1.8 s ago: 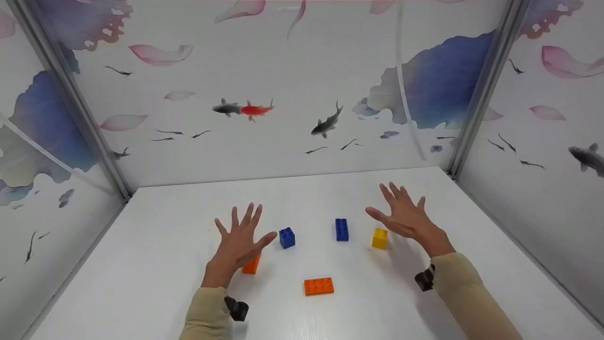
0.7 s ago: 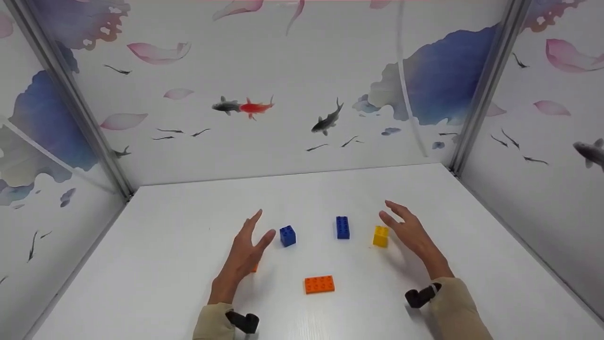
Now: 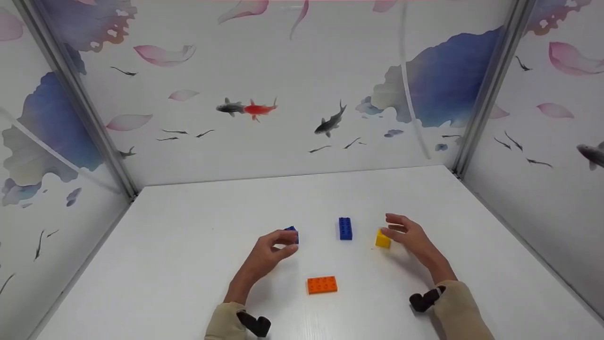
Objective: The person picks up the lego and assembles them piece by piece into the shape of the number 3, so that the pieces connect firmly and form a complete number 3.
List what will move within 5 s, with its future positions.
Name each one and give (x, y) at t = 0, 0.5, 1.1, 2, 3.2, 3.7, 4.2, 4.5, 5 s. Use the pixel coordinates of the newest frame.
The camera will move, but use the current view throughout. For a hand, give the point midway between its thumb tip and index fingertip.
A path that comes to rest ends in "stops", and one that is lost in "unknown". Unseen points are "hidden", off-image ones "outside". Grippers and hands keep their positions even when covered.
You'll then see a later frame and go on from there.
yellow square lego brick: (383, 239) (383, 239) (383, 236) (367, 231) (332, 261) (329, 272) stops
left hand: (302, 241) (317, 264) (322, 279) stops
right hand: (387, 222) (387, 228) (385, 234) (371, 229) (335, 259) (331, 269) (333, 271) (333, 271) (333, 267)

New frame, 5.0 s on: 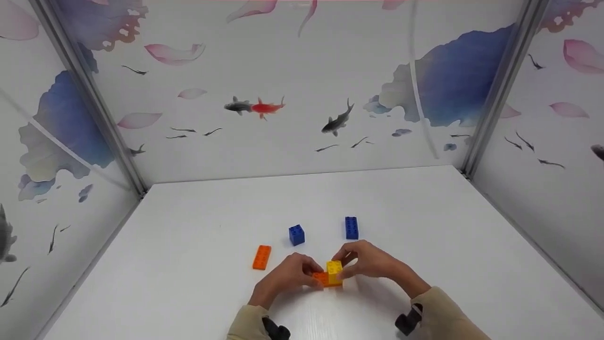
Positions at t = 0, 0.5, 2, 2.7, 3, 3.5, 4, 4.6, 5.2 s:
long blue lego brick: (351, 228) (351, 228) (356, 220) (347, 220) (341, 226) (332, 252) (326, 263) stops
right hand: (339, 265) (355, 224) (363, 224) (355, 220) (351, 227) (340, 251) (335, 260) stops

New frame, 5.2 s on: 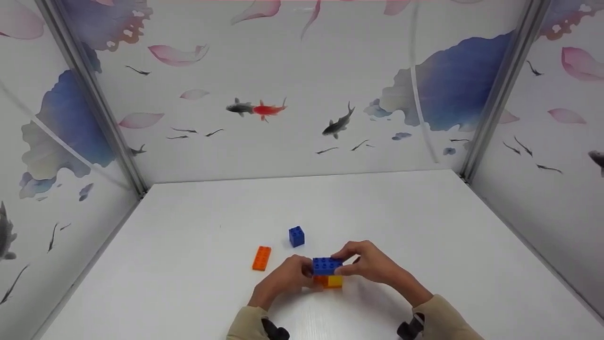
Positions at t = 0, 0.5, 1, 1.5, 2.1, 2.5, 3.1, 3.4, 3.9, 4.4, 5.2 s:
blue square lego brick: (296, 236) (296, 236) (296, 236) (296, 236) (296, 236) (296, 236) (296, 236) (296, 236) (298, 235) (299, 233) (314, 239)
left hand: (326, 279) (325, 279) (325, 279) (325, 278) (313, 262) (302, 248) (300, 232) (301, 231) (302, 232) (305, 231) (319, 234)
right hand: (336, 263) (338, 266) (337, 265) (336, 269) (342, 273) stops

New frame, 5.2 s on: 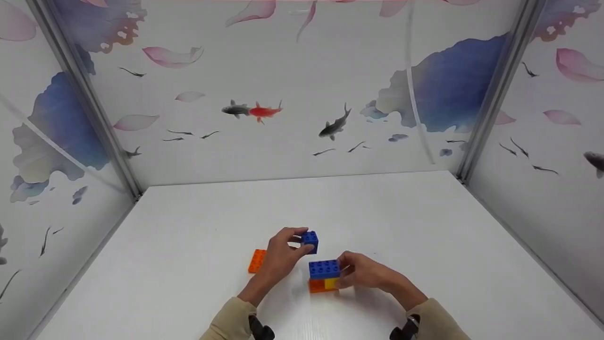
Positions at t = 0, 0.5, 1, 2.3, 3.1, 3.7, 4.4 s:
blue square lego brick: (310, 242) (321, 247) (329, 253) (332, 256) stops
left hand: (315, 237) (326, 242) (334, 249) (337, 254) stops

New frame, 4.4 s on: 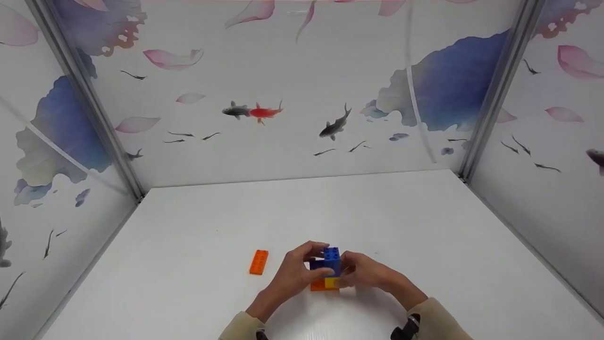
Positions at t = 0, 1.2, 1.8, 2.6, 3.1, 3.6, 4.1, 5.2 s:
flat orange lego plate: (259, 262) (260, 261) (261, 259) (286, 243) (309, 242) (324, 249) stops
left hand: (335, 255) (263, 254) (264, 258) (289, 245) (311, 242) (324, 246) (325, 247) (328, 250)

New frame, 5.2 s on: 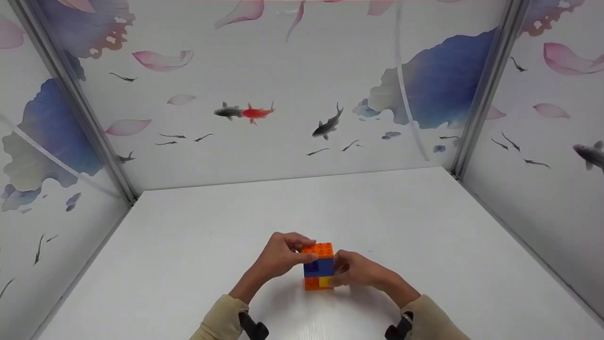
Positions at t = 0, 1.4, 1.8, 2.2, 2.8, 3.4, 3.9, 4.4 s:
flat orange lego plate: (315, 285) (318, 280) (320, 272) (322, 261) (317, 254) (321, 262) (319, 265) (318, 265)
flat orange lego plate: (318, 251) (313, 239) (314, 225) (319, 212) (313, 211) (312, 221) (310, 227) (310, 229)
yellow square lego brick: (325, 281) (326, 272) (327, 262) (329, 250) (321, 243) (322, 249) stops
long blue lego brick: (319, 271) (316, 261) (318, 249) (321, 237) (315, 232) (315, 240) (313, 243) (313, 245)
blue square lego brick: (326, 263) (322, 251) (322, 235) (327, 224) (320, 219) (320, 228) (319, 232) (318, 234)
left hand: (322, 249) (312, 233) (305, 224) (313, 232) (315, 243) (313, 247) stops
right hand: (334, 275) (333, 265) (334, 257) (335, 247) (330, 241) (332, 248) (331, 252) (329, 234)

